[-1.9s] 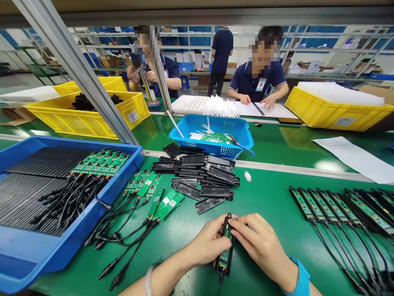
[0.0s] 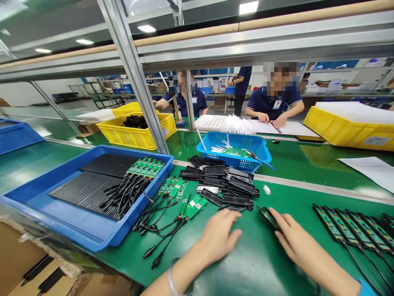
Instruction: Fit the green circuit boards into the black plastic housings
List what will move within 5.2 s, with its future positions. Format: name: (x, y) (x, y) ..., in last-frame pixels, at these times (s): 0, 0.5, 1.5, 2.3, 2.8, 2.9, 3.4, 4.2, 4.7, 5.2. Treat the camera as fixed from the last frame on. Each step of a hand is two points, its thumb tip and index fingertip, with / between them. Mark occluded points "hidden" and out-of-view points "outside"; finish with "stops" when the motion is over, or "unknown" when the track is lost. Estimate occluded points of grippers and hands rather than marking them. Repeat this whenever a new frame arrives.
green circuit board in black housing: (271, 220) (292, 218) stops
green circuit board with cable: hidden (199, 195) (251, 213) (248, 214) (247, 215) (247, 215) (246, 223) (239, 214) (240, 217) (239, 223)
black plastic housing: (229, 211) (229, 211) (238, 210) (244, 219) (245, 220) (245, 220) (244, 227) (238, 219) (238, 221) (239, 225)
left hand: (239, 232)/(242, 217) (196, 202)/(190, 191) (250, 218)/(237, 197) (243, 213)/(232, 190) (243, 211)/(230, 188) (244, 213)/(231, 189) (250, 219)/(231, 195) (243, 211)/(231, 194) (245, 215)/(234, 196) (244, 219)/(236, 198)
right hand: (276, 230)/(267, 211) (253, 236)/(240, 228) (261, 229)/(257, 214) (262, 233)/(257, 217) (262, 232)/(256, 217) (262, 233)/(255, 217) (251, 229)/(247, 241) (251, 231)/(256, 242) (252, 231)/(247, 231) (254, 231)/(252, 229)

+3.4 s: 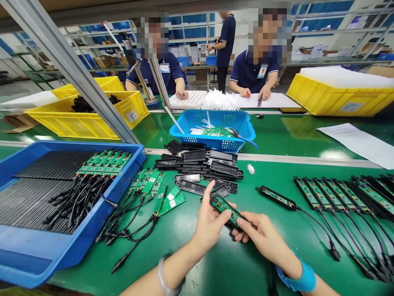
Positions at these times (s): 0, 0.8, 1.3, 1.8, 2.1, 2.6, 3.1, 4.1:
green circuit board with cable: (229, 212) (221, 204) (222, 207) (222, 212) (223, 213) (207, 198) (224, 219) (234, 241)
black plastic housing: (228, 214) (221, 206) (222, 209) (223, 212) (225, 213) (206, 199) (225, 219) (236, 242)
left hand: (233, 209)/(213, 183) (225, 202)/(212, 183) (226, 206)/(215, 185) (226, 209)/(218, 185) (226, 210)/(220, 187) (208, 197)/(218, 190) (228, 217)/(223, 189) (237, 244)/(241, 207)
right hand: (234, 218)/(231, 229) (235, 219)/(241, 228) (235, 220)/(231, 219) (237, 219)/(235, 217) (245, 214)/(241, 216) (241, 214)/(237, 220) (247, 213)/(242, 213) (240, 224)/(237, 231)

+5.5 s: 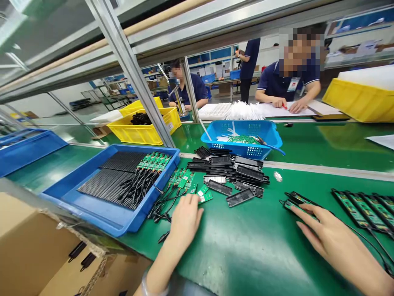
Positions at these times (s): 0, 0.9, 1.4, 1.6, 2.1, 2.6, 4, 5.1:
green circuit board with cable: hidden (280, 196) (265, 207) (261, 208) (259, 207) (257, 214) (252, 205) (263, 237)
black plastic housing: (240, 197) (248, 194) (259, 211) (260, 209) (258, 208) (256, 214) (251, 206) (264, 239)
left hand: (203, 209)/(204, 204) (247, 199)/(248, 182) (257, 199)/(258, 191) (259, 203)/(252, 187) (261, 203)/(248, 181) (265, 207)/(246, 188) (254, 201)/(241, 187) (270, 236)/(271, 215)
right hand: (299, 225)/(291, 210) (299, 201)/(286, 218) (276, 223)/(271, 199) (274, 225)/(269, 206) (274, 225)/(267, 204) (265, 220)/(253, 213) (273, 217)/(270, 230) (270, 226)/(263, 221)

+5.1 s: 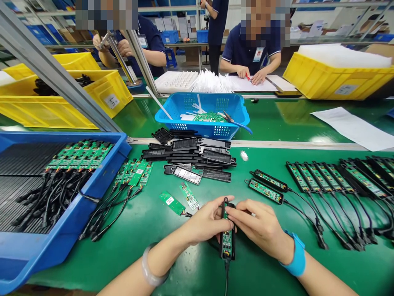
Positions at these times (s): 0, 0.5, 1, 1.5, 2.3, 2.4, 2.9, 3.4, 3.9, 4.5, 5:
green circuit board with cable: (227, 230) (224, 219) (224, 210) (246, 200) (264, 201) stops
black plastic housing: (228, 232) (226, 219) (225, 210) (246, 202) (264, 202) stops
green circuit board with cable: (190, 197) (190, 197) (190, 197) (190, 197) (205, 204) (213, 202) (221, 195) (220, 194) (218, 202) (221, 204) (212, 193)
black plastic housing: (187, 174) (187, 174) (187, 174) (187, 174) (187, 177) (187, 176) (206, 188) (218, 196) (217, 204) (220, 206) (212, 195)
left hand: (234, 227)/(236, 200) (232, 214)/(229, 193) (220, 191)/(220, 191) (226, 205)/(217, 178) (176, 180)/(182, 176) (178, 179)/(181, 179) (217, 199)/(211, 175) (216, 193)/(211, 168) (226, 199)/(210, 173) (213, 187)/(215, 187) (218, 192)/(202, 168)
right hand: (235, 215)/(228, 212) (242, 180)/(243, 186) (234, 176)/(237, 181) (257, 209)/(249, 194) (209, 207)/(217, 213) (220, 207)/(229, 208) (235, 207)/(232, 195) (235, 208)/(231, 197) (223, 211)/(214, 199) (226, 210)/(219, 195) (227, 214)/(232, 219)

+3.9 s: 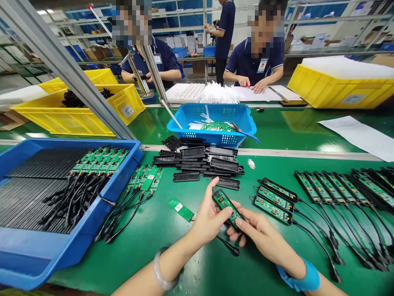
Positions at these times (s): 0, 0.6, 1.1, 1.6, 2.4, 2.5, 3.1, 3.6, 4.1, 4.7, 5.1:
green circuit board with cable: (228, 209) (231, 211) (223, 200) (225, 203) (234, 237) (233, 237) (227, 224) (230, 227) (269, 238) (272, 222) (272, 222)
black plastic housing: (227, 210) (230, 213) (222, 201) (224, 205) (235, 239) (234, 239) (230, 225) (233, 227) (269, 240) (272, 224) (272, 224)
green circuit board with cable: (181, 209) (181, 209) (181, 209) (181, 209) (181, 209) (181, 209) (181, 209) (181, 209) (178, 210) (210, 206) (211, 197)
left hand: (236, 206)/(218, 180) (223, 194)/(224, 194) (228, 198)/(211, 175) (229, 202)/(213, 177) (236, 239)/(242, 203) (236, 239)/(242, 203) (233, 224)/(234, 197) (240, 224)/(230, 204) (196, 230)/(210, 228) (201, 191)/(209, 184) (187, 183)/(188, 184)
right hand: (233, 218)/(223, 207) (236, 217)/(227, 202) (237, 222)/(242, 227) (240, 219)/(234, 216) (241, 223)/(230, 218) (242, 223)/(231, 221) (247, 188)/(249, 196) (239, 204)/(238, 198) (280, 254)/(265, 226) (227, 216)/(217, 207) (220, 232)/(214, 226)

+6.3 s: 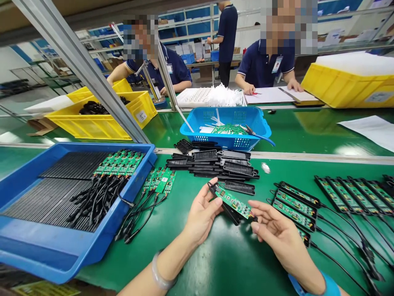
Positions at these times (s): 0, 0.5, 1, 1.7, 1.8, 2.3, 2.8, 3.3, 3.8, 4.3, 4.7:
green circuit board with cable: (233, 202) (233, 203) (232, 206) (229, 208) (231, 212) (227, 208) (226, 209) (229, 211) (237, 241) (234, 237) (241, 227)
black plastic housing: (227, 208) (230, 207) (230, 208) (228, 210) (230, 214) (227, 209) (226, 211) (230, 211) (239, 242) (236, 238) (243, 228)
left hand: (223, 197)/(218, 181) (229, 206)/(219, 182) (231, 205)/(218, 180) (235, 205)/(219, 183) (239, 210)/(222, 185) (232, 203)/(217, 181) (231, 207)/(216, 184) (233, 208)/(221, 183) (242, 243)/(247, 207) (242, 237)/(245, 211) (245, 223)/(238, 205)
right hand: (253, 221)/(248, 204) (251, 225)/(245, 208) (248, 224)/(242, 207) (241, 226)/(238, 206) (239, 223)/(229, 210) (236, 233)/(246, 247) (240, 229)/(244, 247) (237, 232)/(246, 248) (247, 228)/(238, 225) (248, 223)/(248, 233) (272, 166)/(272, 172)

